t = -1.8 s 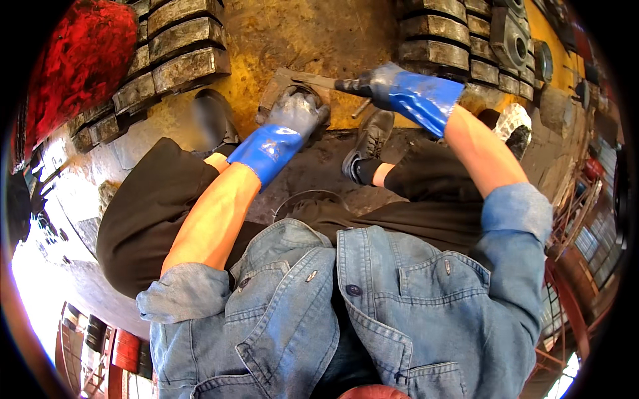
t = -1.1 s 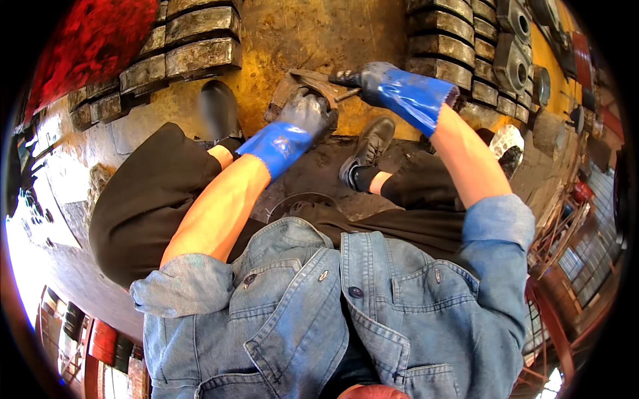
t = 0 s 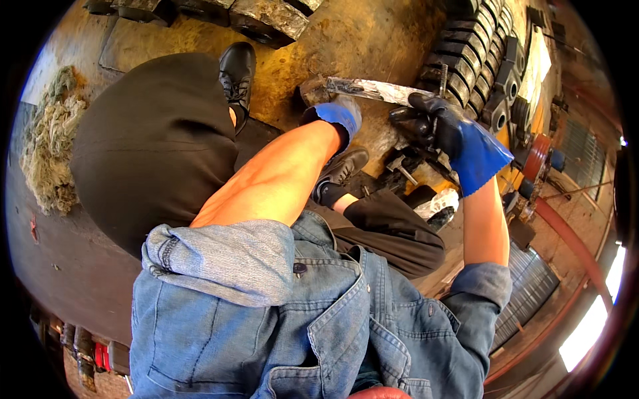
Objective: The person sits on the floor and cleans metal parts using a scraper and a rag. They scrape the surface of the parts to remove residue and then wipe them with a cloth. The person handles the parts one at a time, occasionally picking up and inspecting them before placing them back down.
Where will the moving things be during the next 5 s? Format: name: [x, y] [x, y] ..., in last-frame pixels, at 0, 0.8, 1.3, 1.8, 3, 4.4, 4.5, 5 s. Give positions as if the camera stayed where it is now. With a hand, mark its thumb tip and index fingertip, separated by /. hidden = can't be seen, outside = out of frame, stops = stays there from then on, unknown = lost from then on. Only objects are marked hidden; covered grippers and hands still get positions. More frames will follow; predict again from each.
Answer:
bored metal housing block: [319, 94] [315, 99] [333, 95] [366, 132] [361, 114] [517, 74] [513, 68] [537, 100]
long flat scraper with bolt T-handle: [387, 93] [359, 82] [457, 86] hidden [462, 123] stops
left hand: [344, 123]/[349, 114] [348, 126]/[350, 119] [341, 122]/[346, 115] [340, 115]/[352, 104] [347, 104]/[339, 97] outside outside [411, 1]/outside
right hand: [454, 110]/[443, 103] [411, 72]/[400, 73] [455, 105]/[445, 106] [449, 137]/[453, 133] [449, 135]/[462, 133] stops

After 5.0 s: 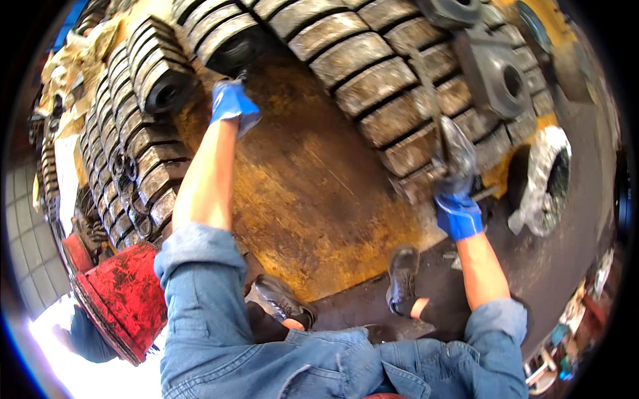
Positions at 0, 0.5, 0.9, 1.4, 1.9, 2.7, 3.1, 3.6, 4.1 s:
long flat scraper with bolt T-handle: [432, 105] [446, 131] [370, 159] [271, 316] [170, 305] [226, 304] [265, 346] [267, 354] [273, 345]
rectangular trowel with wooden handle: hidden hidden hidden hidden hidden hidden [525, 253] [357, 366] [321, 318]
left hand: [244, 83]/[237, 86] [238, 187]/[219, 152] [241, 306]/[224, 262] [346, 332]/[361, 307] [238, 315]/[238, 289] [231, 342]/[238, 320] [292, 366]/[284, 338] [312, 363]/[330, 351] [312, 360]/[322, 346]
right hand: [436, 150]/[444, 123] [439, 149]/[444, 130] [413, 201]/[401, 181] [382, 328]/[327, 321] [581, 271]/[543, 252] [471, 246]/[474, 245] [535, 251]/[531, 242] [375, 366]/[365, 365] [341, 328]/[318, 330]

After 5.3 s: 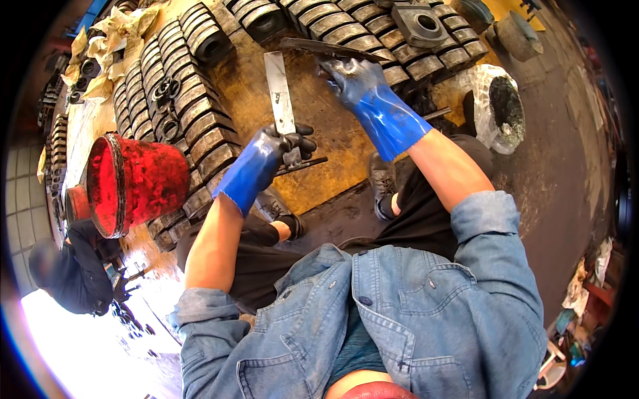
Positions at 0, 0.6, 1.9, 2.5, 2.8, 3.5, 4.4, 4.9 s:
long flat scraper with bolt T-handle: [284, 110] [280, 109] [261, 98] [262, 103] [274, 107] [265, 107] [279, 108] [272, 105]
rectangular trowel with wooden handle: [332, 51] [321, 68] [317, 87] [314, 88] [316, 70] [336, 55] [339, 59] [342, 64]
left hand: [299, 140]/[307, 132] [297, 143]/[309, 134] [280, 117]/[296, 108] [281, 128]/[297, 122] [293, 137]/[306, 132] [285, 124]/[289, 120] [285, 128]/[285, 130] [267, 124]/[255, 116]
right hand: [330, 83]/[326, 69] [324, 93]/[313, 86] [330, 117]/[308, 104] [334, 122]/[304, 102] [327, 98]/[309, 84] [330, 85]/[325, 66] [333, 75]/[328, 63] [339, 82]/[331, 77]

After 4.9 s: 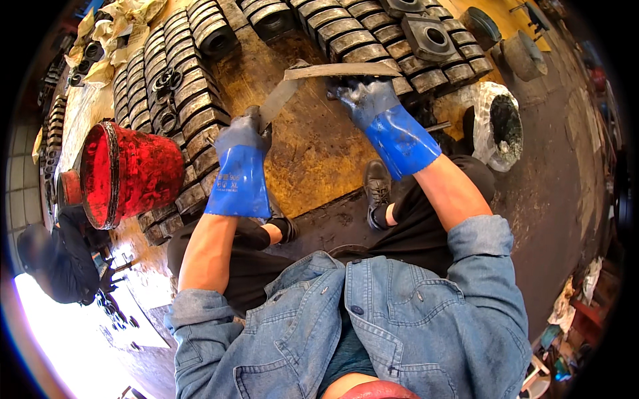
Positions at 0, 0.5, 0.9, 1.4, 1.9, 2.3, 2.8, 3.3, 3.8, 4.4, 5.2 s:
long flat scraper with bolt T-handle: [270, 110] [250, 109] [266, 110] [261, 110] [257, 115] [245, 121] [246, 128] [237, 127] [179, 112] [143, 146] [146, 142]
rectangular trowel with wooden handle: [342, 72] [326, 69] [317, 79] [322, 76] [368, 29] [492, 98] [489, 161] [467, 187] [416, 50] [288, 181] [280, 161]
left hand: [263, 129]/[251, 119] [265, 116]/[283, 119] [282, 127]/[300, 132] [282, 128]/[295, 134] [282, 130]/[290, 133] [271, 132]/[282, 133] [261, 138]/[267, 141] [263, 138]/[269, 136] [210, 114]/[219, 111] [162, 138]/[174, 133] [159, 133]/[177, 129]
right hand: [338, 90]/[330, 85] [333, 101]/[322, 83] [326, 108]/[314, 98] [326, 97]/[321, 90] [362, 57]/[366, 38] [493, 104]/[489, 99] [490, 162]/[489, 164] [476, 188]/[470, 188] [446, 64]/[437, 61] [292, 188]/[287, 179] [277, 171]/[279, 172]

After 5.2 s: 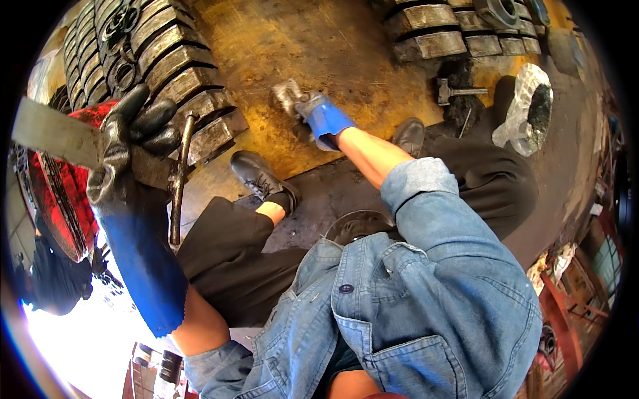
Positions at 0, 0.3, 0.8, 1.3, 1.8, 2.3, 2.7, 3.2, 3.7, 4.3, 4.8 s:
long flat scraper with bolt T-handle: [92, 150] [100, 145] [90, 145] [111, 134] [86, 144] [85, 142] [99, 129] [99, 154] [96, 156] [98, 146] [88, 154]
rectangular trowel with wooden handle: [294, 100] [264, 109] [305, 131] [314, 83] [288, 46] [374, 20] [379, 45] [375, 109] [378, 104] [275, 95] [319, 49]
left hand: [108, 130]/[142, 97] [120, 128]/[144, 91] [97, 127]/[137, 83] [127, 104]/[155, 81] [106, 119]/[133, 94] [104, 112]/[135, 86] [116, 105]/[149, 74] [103, 121]/[129, 92] [94, 131]/[115, 104] [100, 114]/[119, 91] [102, 117]/[118, 94]
right hand: [290, 113]/[292, 113] [270, 119]/[272, 116] [314, 133]/[315, 128] [314, 86]/[323, 87] [292, 51]/[294, 54] [369, 46]/[374, 49] [377, 83]/[379, 84] [370, 134]/[368, 131] [369, 113]/[370, 113] [272, 110]/[273, 97] [319, 80]/[320, 78]

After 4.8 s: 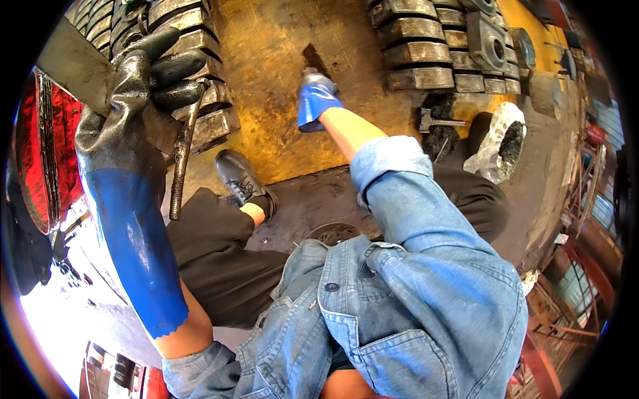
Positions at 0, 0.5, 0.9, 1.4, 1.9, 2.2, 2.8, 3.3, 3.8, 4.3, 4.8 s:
long flat scraper with bolt T-handle: [108, 90] [192, 45] [314, 103] [342, 118] [345, 116] [340, 110] [338, 110] [334, 107] [327, 108] [323, 111] [317, 121]
rectangular trowel with wooden handle: [316, 65] [325, 91] [400, 31] [427, 34] [406, 42] [395, 51] [409, 45] [398, 56] [391, 58] [379, 66] [389, 71]
left hand: [149, 49]/[160, 40] [233, 27]/[250, 29] [332, 122]/[335, 129] [350, 154]/[356, 156] [363, 143]/[365, 150] [356, 139]/[360, 145] [354, 140]/[357, 155] [351, 139]/[349, 153] [339, 138]/[344, 153] [341, 139]/[338, 153] [331, 147]/[327, 159]
right hand: [310, 94]/[311, 93] [317, 104]/[317, 99] [436, 15]/[398, 18] [467, 37]/[436, 21] [436, 43]/[410, 38] [409, 53]/[382, 56] [425, 52]/[395, 50] [404, 66]/[376, 76] [393, 79]/[372, 88] [377, 90]/[375, 90] [380, 99]/[386, 97]

